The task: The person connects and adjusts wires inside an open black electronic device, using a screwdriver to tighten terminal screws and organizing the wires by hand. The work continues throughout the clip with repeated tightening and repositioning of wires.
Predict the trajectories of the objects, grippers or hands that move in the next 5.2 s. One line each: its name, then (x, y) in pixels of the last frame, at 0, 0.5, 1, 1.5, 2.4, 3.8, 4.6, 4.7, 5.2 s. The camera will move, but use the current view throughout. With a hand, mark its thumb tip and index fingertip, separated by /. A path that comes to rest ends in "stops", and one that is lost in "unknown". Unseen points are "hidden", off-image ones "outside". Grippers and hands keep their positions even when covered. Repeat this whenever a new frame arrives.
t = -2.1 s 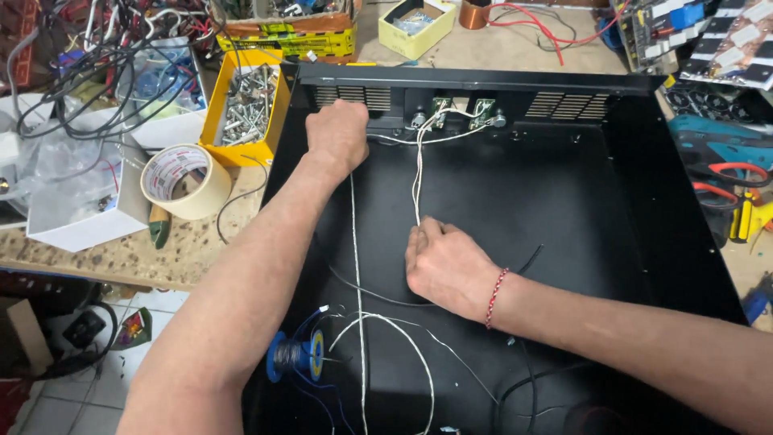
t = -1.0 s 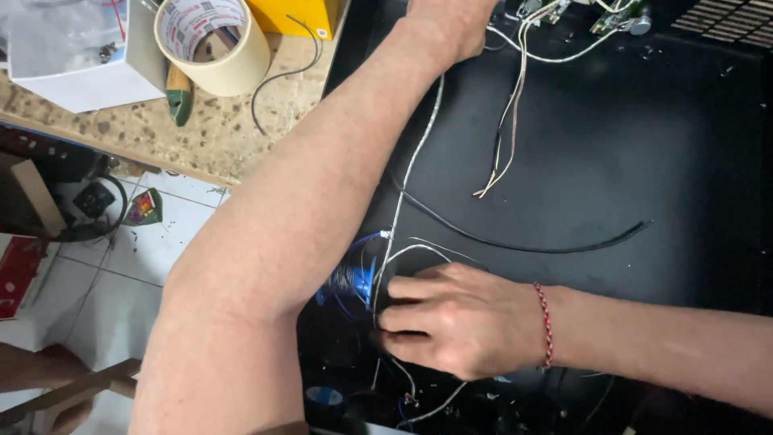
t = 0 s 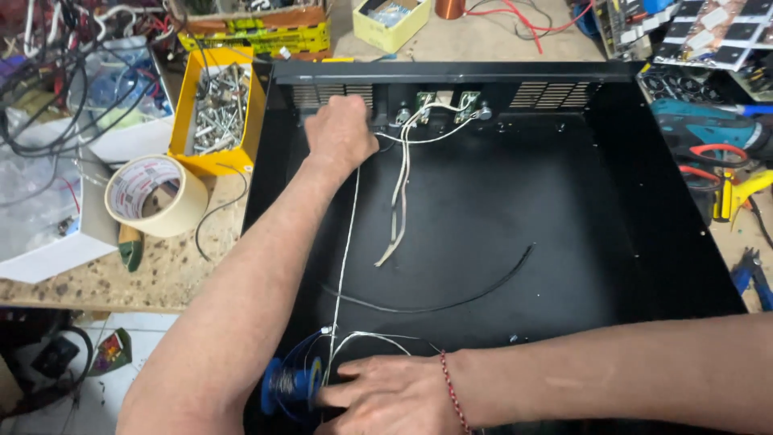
long white cable: (347, 248) (351, 244) (336, 254) (338, 254) (326, 243) (351, 248) (349, 252) stops
bunch of short cream, pink and black wires: (402, 181) (402, 181) (402, 181) (436, 189) (440, 189) (430, 183) (414, 186) (414, 185) (391, 185)
left hand: (362, 136)/(360, 125) (366, 132)/(373, 123) (359, 135)/(371, 129) (365, 131)/(370, 129) (354, 143)/(358, 134) (365, 134)/(372, 130) (380, 136)/(386, 132) (380, 136)/(385, 131) (374, 134)/(376, 135)
right hand: outside (364, 426)/(360, 414) (390, 216)/(404, 217) (419, 152)/(417, 148) (416, 147)/(406, 148) (429, 140)/(441, 144) (420, 138)/(429, 141) (420, 138)/(428, 141) (419, 130)/(430, 137)

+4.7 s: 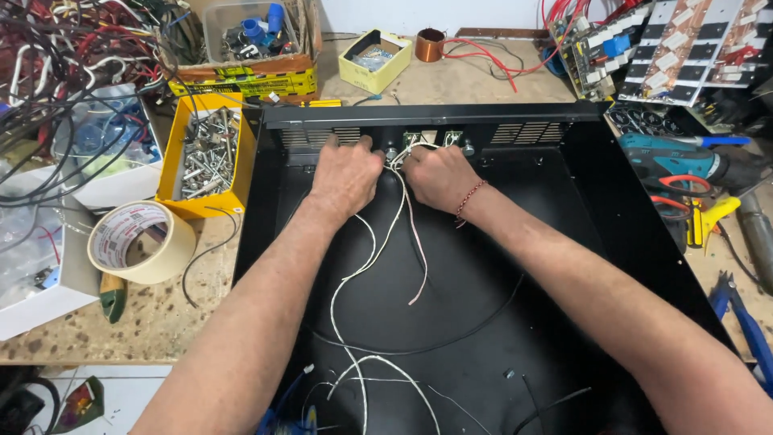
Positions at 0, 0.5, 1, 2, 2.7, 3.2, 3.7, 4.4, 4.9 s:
bunch of short cream, pink and black wires: (405, 217) (383, 218) (377, 220) (473, 229) (461, 251) (460, 241) (462, 239) stops
left hand: (370, 170)/(374, 165) (363, 169)/(365, 170) (360, 167)/(364, 166) (356, 164)/(367, 152) (344, 175)/(352, 162) (346, 175)/(355, 166) (343, 165)/(351, 164) (348, 162)/(356, 150) (341, 171)/(347, 163)
right hand: (408, 171)/(416, 173) (407, 164)/(418, 170) (400, 167)/(414, 172) (407, 182)/(392, 177) (408, 188)/(386, 173) (390, 177)/(390, 176) (395, 179)/(393, 175) (401, 181)/(394, 175) (404, 183)/(391, 175)

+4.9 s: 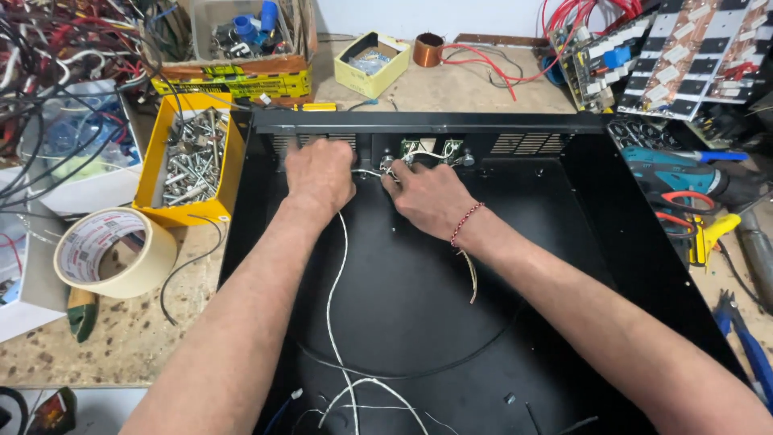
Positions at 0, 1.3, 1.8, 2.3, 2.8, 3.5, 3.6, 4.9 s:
bunch of short cream, pink and black wires: (466, 256) (461, 256) (451, 257) (452, 255) (454, 263) (416, 237) (414, 236) (388, 239)
left hand: (335, 177)/(342, 168) (346, 176)/(361, 177) (349, 177)/(364, 179) (342, 185)/(361, 173) (346, 185)/(355, 172) (348, 205)/(355, 180) (346, 206)/(353, 181) (366, 179)/(360, 172)
right hand: (402, 191)/(388, 182) (400, 196)/(383, 183) (402, 194)/(377, 182) (412, 199)/(377, 178) (409, 197)/(397, 187) (417, 244)/(418, 238) (424, 249)/(426, 245) (405, 177)/(412, 180)

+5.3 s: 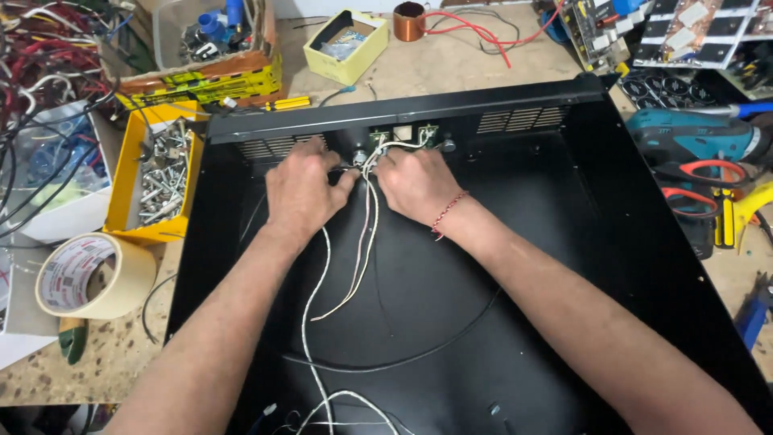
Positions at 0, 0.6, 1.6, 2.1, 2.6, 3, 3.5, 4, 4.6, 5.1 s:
long white cable: (315, 290) (312, 296) (311, 301) (308, 304) (309, 301) (310, 298) (309, 303) (310, 301) (316, 284) (313, 283)
bunch of short cream, pink and black wires: (366, 236) (358, 235) (358, 234) (355, 233) stops
left hand: (352, 174)/(339, 168) (357, 175)/(341, 167) (355, 175)/(340, 169) (354, 175)/(340, 171) (357, 177)/(338, 170) (355, 175)/(336, 166) (355, 176)/(339, 166) (346, 176)/(339, 168) (317, 176)/(326, 172) (312, 174)/(324, 174)
right hand: (381, 171)/(390, 178) (386, 172)/(392, 176) (387, 189)/(375, 179) (380, 196)/(369, 180) (371, 193)/(375, 184) (390, 193)/(388, 188) (409, 178)/(410, 179) (406, 170)/(409, 179) stops

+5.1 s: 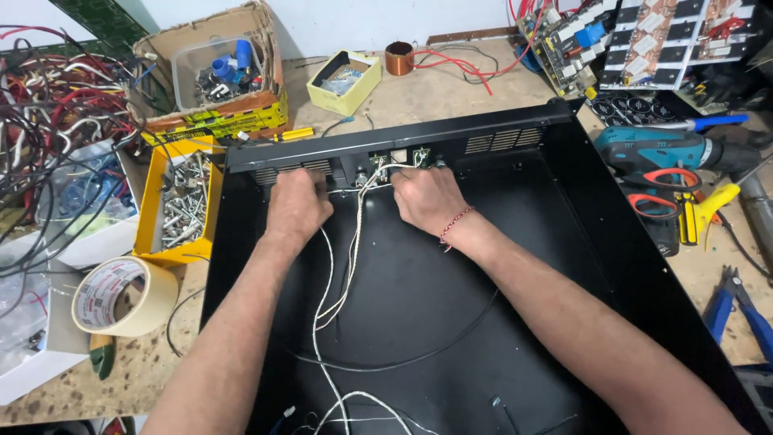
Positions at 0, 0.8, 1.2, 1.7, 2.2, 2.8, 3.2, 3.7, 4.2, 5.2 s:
bunch of short cream, pink and black wires: (354, 248) (354, 248) (354, 248) (354, 248) (359, 244) (408, 248) (396, 246) (403, 245) (399, 248) (420, 247)
left hand: (319, 196)/(329, 195) (317, 199)/(327, 196) (317, 200)/(327, 196) (319, 201)/(326, 194) (322, 197)/(329, 192) (335, 199)/(334, 187) (352, 193)/(339, 185) stops
right hand: (399, 188)/(404, 194) (415, 185)/(422, 192) (411, 186)/(418, 195) (412, 186)/(420, 198) (379, 218)/(357, 208) (375, 210)/(372, 201) (378, 202)/(380, 202) (390, 202)/(382, 198) (373, 196)/(376, 199) (385, 203)/(369, 194)

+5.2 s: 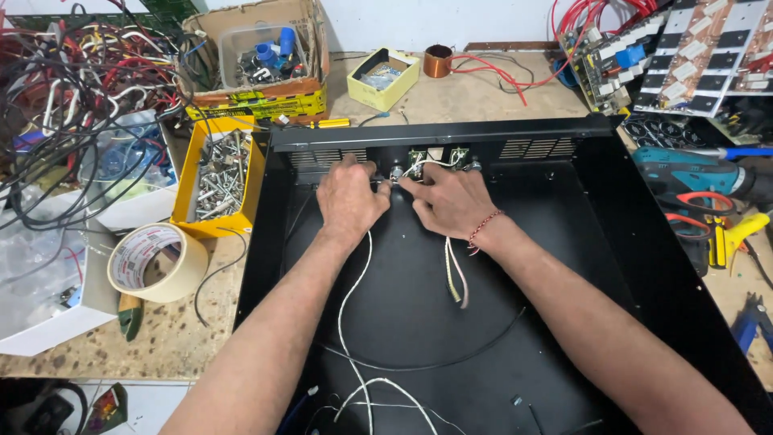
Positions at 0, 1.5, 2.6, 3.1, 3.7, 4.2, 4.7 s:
left hand: (386, 186)/(377, 177) (389, 188)/(378, 171) (386, 186)/(380, 174) (386, 185)/(384, 175) (364, 200)/(364, 195) (364, 197)/(371, 198) (366, 201)/(371, 200)
right hand: (421, 196)/(406, 186) (414, 190)/(419, 194) (422, 188)/(430, 195) (419, 201)/(396, 180) (449, 159)/(444, 161) (444, 170)/(435, 171) (439, 174)/(422, 163)

